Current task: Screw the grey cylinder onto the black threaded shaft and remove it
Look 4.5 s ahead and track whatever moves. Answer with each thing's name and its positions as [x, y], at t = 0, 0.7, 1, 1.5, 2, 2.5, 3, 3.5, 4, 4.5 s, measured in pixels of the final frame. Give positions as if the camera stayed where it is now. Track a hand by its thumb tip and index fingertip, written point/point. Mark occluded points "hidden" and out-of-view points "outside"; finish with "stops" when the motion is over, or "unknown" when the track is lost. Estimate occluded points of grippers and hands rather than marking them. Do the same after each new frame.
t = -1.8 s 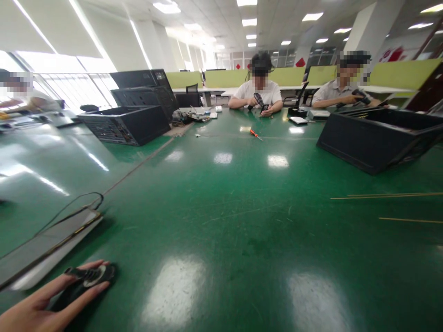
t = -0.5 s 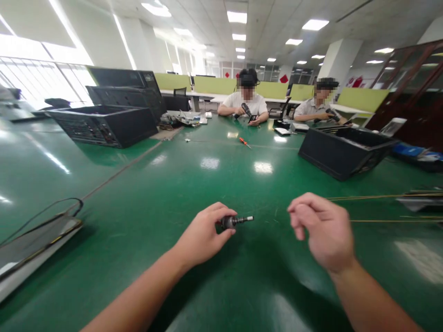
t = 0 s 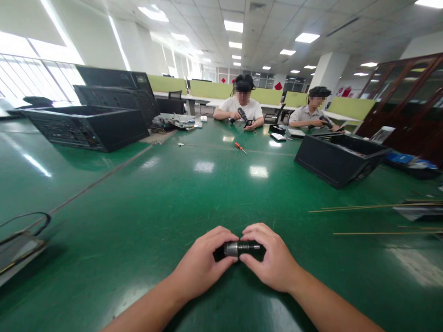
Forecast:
right hand: [246, 258]/[241, 244] [243, 256]/[243, 252] [244, 255]/[243, 252] stops

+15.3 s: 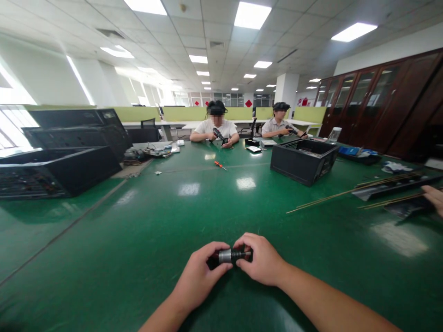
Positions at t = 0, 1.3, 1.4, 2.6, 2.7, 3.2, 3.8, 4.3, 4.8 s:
grey metal cylinder: [224, 256] [225, 251] [225, 251] [224, 250] stops
left hand: [228, 265]/[231, 252] [229, 257]/[230, 245] [229, 258]/[231, 245] [228, 257]/[229, 245] [228, 256]/[229, 244] [228, 256]/[229, 244] [227, 255]/[228, 243] stops
right hand: [241, 263]/[235, 253] [234, 254]/[232, 252] [235, 254]/[231, 252] [235, 254]/[233, 253] [235, 253]/[233, 252] stops

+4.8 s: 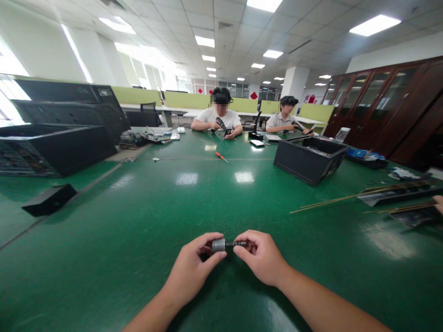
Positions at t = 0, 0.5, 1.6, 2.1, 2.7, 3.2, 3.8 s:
right hand: [236, 249]/[233, 246] [237, 248]/[234, 246] [238, 245]/[235, 242] [239, 243]/[236, 241] [240, 242]/[237, 240] stops

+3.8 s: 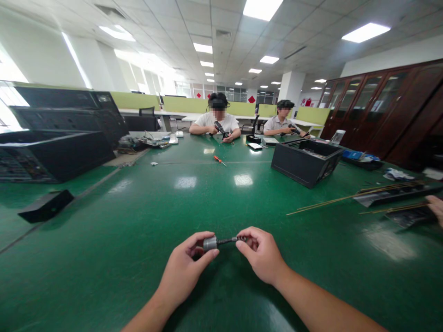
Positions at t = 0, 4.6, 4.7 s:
grey metal cylinder: [210, 243] hidden [192, 262]
black threaded shaft: [232, 240] hidden [202, 250]
right hand: [238, 243]/[236, 242] [233, 275]/[224, 256] [236, 256]/[231, 237]

